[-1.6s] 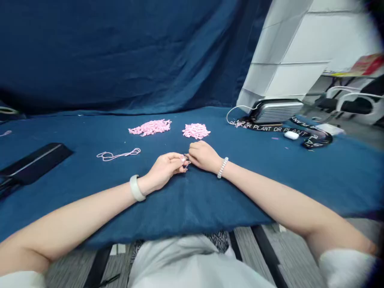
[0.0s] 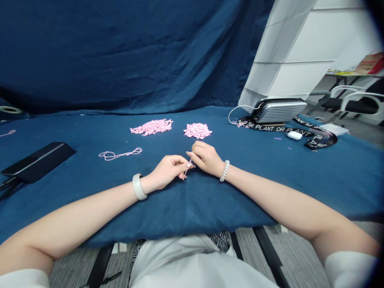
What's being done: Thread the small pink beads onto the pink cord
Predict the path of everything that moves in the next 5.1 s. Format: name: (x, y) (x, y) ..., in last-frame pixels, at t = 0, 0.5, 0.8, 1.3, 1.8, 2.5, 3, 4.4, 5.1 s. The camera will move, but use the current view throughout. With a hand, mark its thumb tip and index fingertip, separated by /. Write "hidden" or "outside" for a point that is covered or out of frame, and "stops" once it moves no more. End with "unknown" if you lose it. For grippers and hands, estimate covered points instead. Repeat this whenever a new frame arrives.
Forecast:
left hand: (193, 165)/(188, 169) (191, 166)/(189, 170) (191, 165)/(189, 170) (191, 166)/(189, 171) (192, 165)/(189, 171) (192, 166)/(190, 170) (190, 164)/(188, 168) (190, 165)/(186, 169) (187, 159)/(181, 165)
right hand: (190, 155)/(195, 158) (195, 144)/(191, 158) (187, 160)/(185, 162) (186, 159)/(184, 161) (186, 156)/(189, 162) (190, 153)/(186, 154) (187, 161)/(187, 163) (189, 153)/(190, 159) (183, 162)/(186, 170)

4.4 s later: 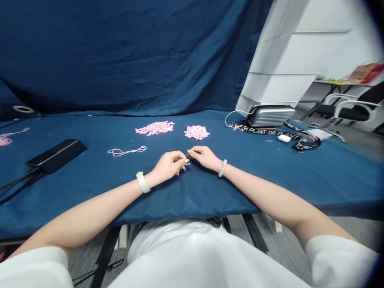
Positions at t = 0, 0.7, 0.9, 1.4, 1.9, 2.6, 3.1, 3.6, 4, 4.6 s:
short pink cord: (187, 161) (183, 160) (183, 161) (182, 162) (183, 163) (183, 169) (182, 170) (183, 168) (184, 170) (186, 156)
left hand: (189, 160)/(185, 164) (187, 155)/(181, 160) (186, 154)/(180, 160) (186, 155)/(179, 162) (188, 158)/(181, 164) (185, 166)/(184, 173) (187, 167)/(184, 175) (183, 152)/(187, 165) (192, 164)/(189, 169) (190, 159)/(188, 162)
right hand: (189, 151)/(189, 157) (183, 157)/(185, 166) (184, 159)/(184, 164) (185, 158)/(188, 161) (188, 157)/(188, 160) (188, 167)/(185, 167) (187, 170)/(185, 168) (189, 161)/(189, 163) (189, 159)/(188, 161) (193, 150)/(193, 154)

